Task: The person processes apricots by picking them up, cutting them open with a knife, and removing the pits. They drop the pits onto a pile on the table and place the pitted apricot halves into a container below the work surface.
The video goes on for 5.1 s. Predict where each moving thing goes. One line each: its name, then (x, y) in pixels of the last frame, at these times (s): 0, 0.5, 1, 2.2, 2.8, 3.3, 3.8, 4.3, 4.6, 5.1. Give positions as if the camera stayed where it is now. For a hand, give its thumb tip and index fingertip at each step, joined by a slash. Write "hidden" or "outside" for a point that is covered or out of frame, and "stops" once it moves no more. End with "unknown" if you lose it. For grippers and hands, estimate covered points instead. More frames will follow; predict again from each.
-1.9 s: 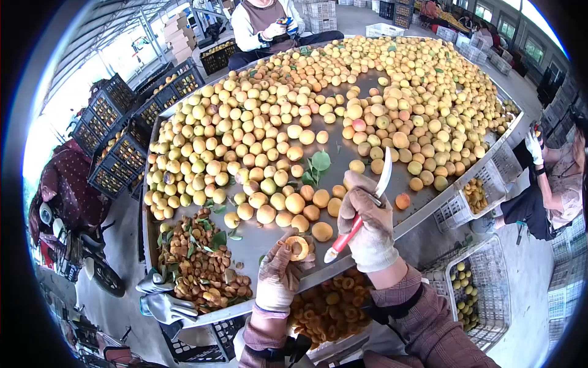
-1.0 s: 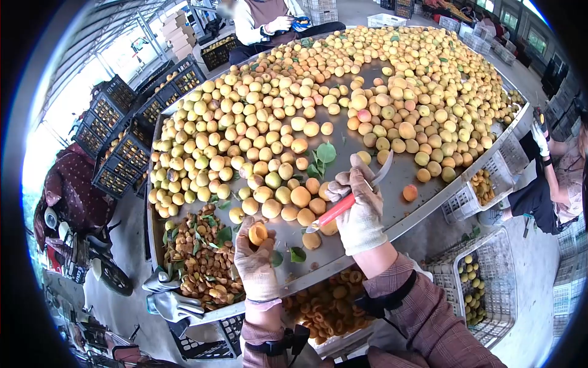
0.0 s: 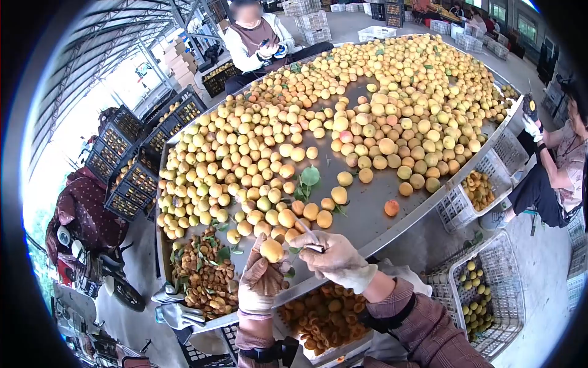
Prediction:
red-handled curved knife: (311, 239) (279, 264) (278, 268) (298, 245) (293, 268) (312, 234) (307, 230) (303, 234) (302, 237) (338, 219)
yellow apricot: (272, 250) (254, 252) (258, 255) (221, 255) (248, 260) (288, 266) (282, 271) (281, 268) (278, 268) (238, 262)
left hand: (257, 258)/(267, 236) (238, 255)/(245, 235) (242, 259)/(249, 242) (222, 259)/(220, 241) (230, 258)/(246, 244) (275, 261)/(293, 254) (266, 259)/(285, 257) (264, 258)/(281, 254) (263, 257)/(281, 255) (247, 264)/(237, 251)
right hand: (300, 254)/(290, 244) (272, 275)/(266, 269) (270, 278)/(267, 274) (272, 274)/(268, 269) (280, 281)/(271, 275) (294, 226)/(291, 208) (302, 210)/(299, 196) (288, 223)/(287, 207) (301, 213)/(298, 202) (341, 192)/(338, 181)

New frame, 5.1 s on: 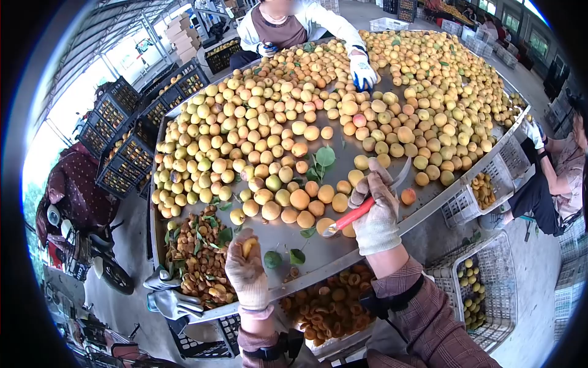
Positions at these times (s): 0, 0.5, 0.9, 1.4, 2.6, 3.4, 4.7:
red-handled curved knife: (369, 202) (404, 195) (314, 255) (295, 264) (311, 231) (361, 211) (323, 217)
yellow-orange apricot: (325, 226) (334, 226) (283, 239) (268, 244) (295, 247) (294, 246) (261, 243)
left hand: (260, 249)/(249, 234) (341, 232)/(331, 220) (268, 244)/(282, 225) (261, 250)/(269, 234) (306, 256)/(294, 234) (289, 246)/(291, 231) (265, 245)/(257, 228)
right hand: (376, 174)/(372, 162) (408, 167)/(402, 156) (309, 269)/(299, 266) (289, 271)/(286, 269) (297, 245)/(295, 227) (351, 191)/(348, 173) (303, 209)/(296, 204)

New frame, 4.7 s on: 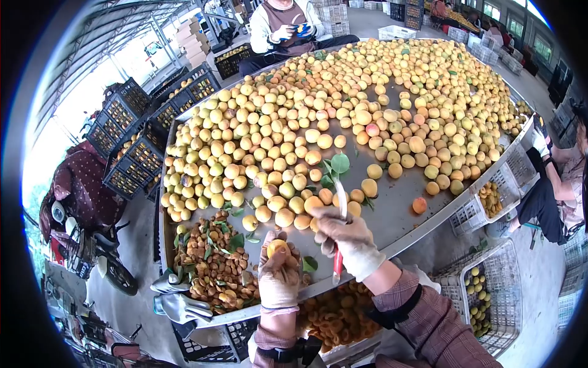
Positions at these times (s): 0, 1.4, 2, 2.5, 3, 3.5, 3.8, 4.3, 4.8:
red-handled curved knife: (341, 225) (413, 186) (441, 190) (447, 195) (456, 196) (445, 197) (442, 202) (449, 208) (334, 255)
left hand: (281, 251)/(273, 234) (394, 238)/(394, 215) (409, 237)/(409, 221) (393, 244)/(390, 231) (389, 241)/(381, 232) (390, 242)/(375, 239) (368, 237)/(359, 235) (336, 237)/(334, 217) (300, 256)/(285, 223)
right hand: (321, 217)/(314, 212) (405, 190)/(397, 177) (437, 195)/(427, 182) (444, 199)/(430, 185) (453, 198)/(441, 184) (441, 197)/(429, 185) (438, 198)/(425, 189) (447, 193)/(436, 187) (326, 267)/(322, 266)

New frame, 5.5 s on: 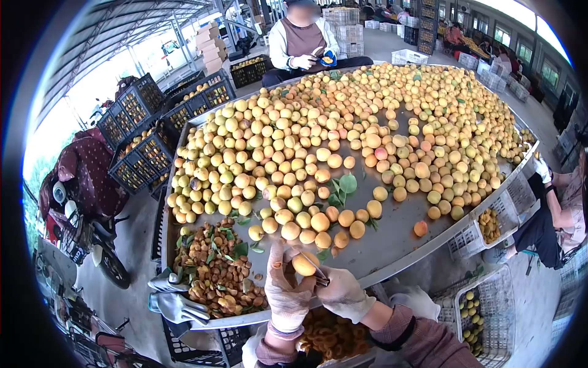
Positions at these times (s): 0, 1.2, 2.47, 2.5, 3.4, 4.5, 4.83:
red-handled curved knife: (320, 276) (353, 253) (352, 247) (352, 247) (419, 224) (314, 274) (312, 277)
orange apricot: (305, 263) (307, 275) (316, 277) (315, 276) hidden hidden hidden
yellow-orange apricot: (308, 236) (308, 236) (308, 236) (308, 236) (325, 238) (285, 256) (294, 260)
left hand: (313, 279)/(280, 242) (300, 275)/(305, 260) (304, 262)/(320, 262) (304, 262)/(319, 260) (322, 246)/(331, 236) (269, 255)/(282, 240) (284, 258)/(292, 243)
right hand: (312, 282)/(312, 279) (335, 265)/(325, 259) (358, 224)/(353, 213) (357, 224)/(353, 213) (417, 205)/(410, 192) (306, 286)/(298, 282) (309, 284)/(305, 278)

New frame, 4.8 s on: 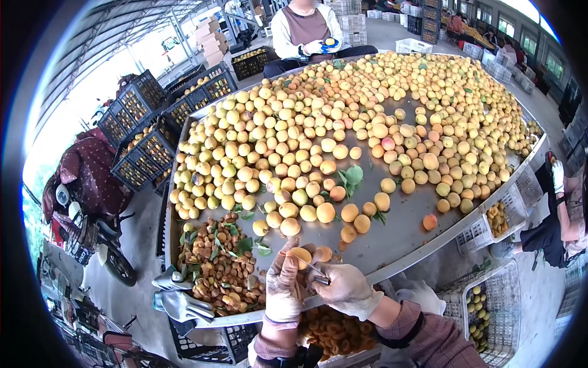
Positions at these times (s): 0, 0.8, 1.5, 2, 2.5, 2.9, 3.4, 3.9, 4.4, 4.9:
red-handled curved knife: (318, 275) (339, 273) (342, 289) (389, 244) (364, 243) (389, 232) (402, 234) (334, 275) (324, 277) (334, 283)
yellow-orange apricot: (299, 258) (276, 260) (289, 260) (333, 275) (323, 275) (296, 254) hidden hidden hidden hidden
orange apricot: (322, 254) (322, 254) (322, 254) (322, 254) (322, 254) (322, 254) (328, 253) (309, 260) (309, 263) (289, 261)
left hand: (288, 257)/(297, 240) (285, 268)/(275, 239) (275, 255)/(286, 239) (321, 264)/(338, 257) (308, 257)/(329, 257) (300, 258)/(291, 239) (329, 263)/(326, 244) (303, 268)/(301, 245) (313, 273)/(301, 252) (293, 272)/(283, 248)
right hand: (314, 282)/(311, 275) (334, 292)/(324, 292) (336, 309)/(323, 302) (369, 235)/(369, 217) (365, 222)/(361, 210) (388, 212)/(385, 196) (394, 219)/(383, 208) (328, 286)/(324, 286) (322, 282)/(320, 281) (333, 300)/(325, 301)

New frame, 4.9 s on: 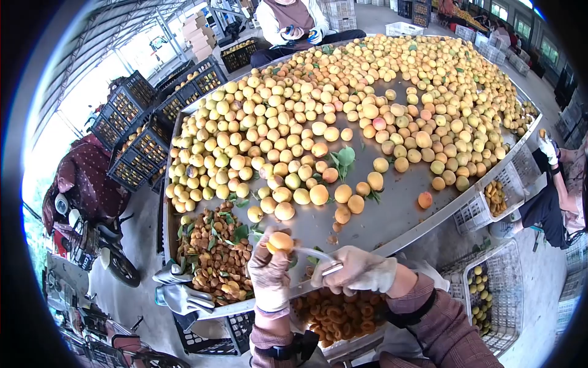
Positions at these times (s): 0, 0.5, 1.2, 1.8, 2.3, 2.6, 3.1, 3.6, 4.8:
red-handled curved knife: (327, 263) (344, 238) (365, 218) (397, 226) (369, 207) (367, 207) (403, 186) (399, 192) (315, 256)
orange apricot: (280, 243) (321, 257) (316, 252) (328, 252) (324, 249) (327, 250) (337, 280) hidden hidden
large yellow apricot: (284, 211) (284, 211) (284, 211) (284, 211) (284, 211) (284, 211) (284, 211) (284, 212) (298, 245)
left hand: (286, 254)/(275, 230) (304, 253)/(305, 242) (317, 253)/(324, 254) (334, 251)/(338, 255) (319, 247)/(329, 250) (314, 243)/(330, 245) (341, 289)/(341, 273) (288, 213)/(282, 201) (316, 254)/(290, 229)
right hand: (327, 281)/(319, 283) (327, 252)/(318, 246) (345, 209)/(335, 201) (366, 224)/(362, 203) (371, 183)/(368, 169) (368, 184)/(365, 171) (386, 172)/(385, 157) (383, 179)/(377, 167) (309, 266)/(307, 263)

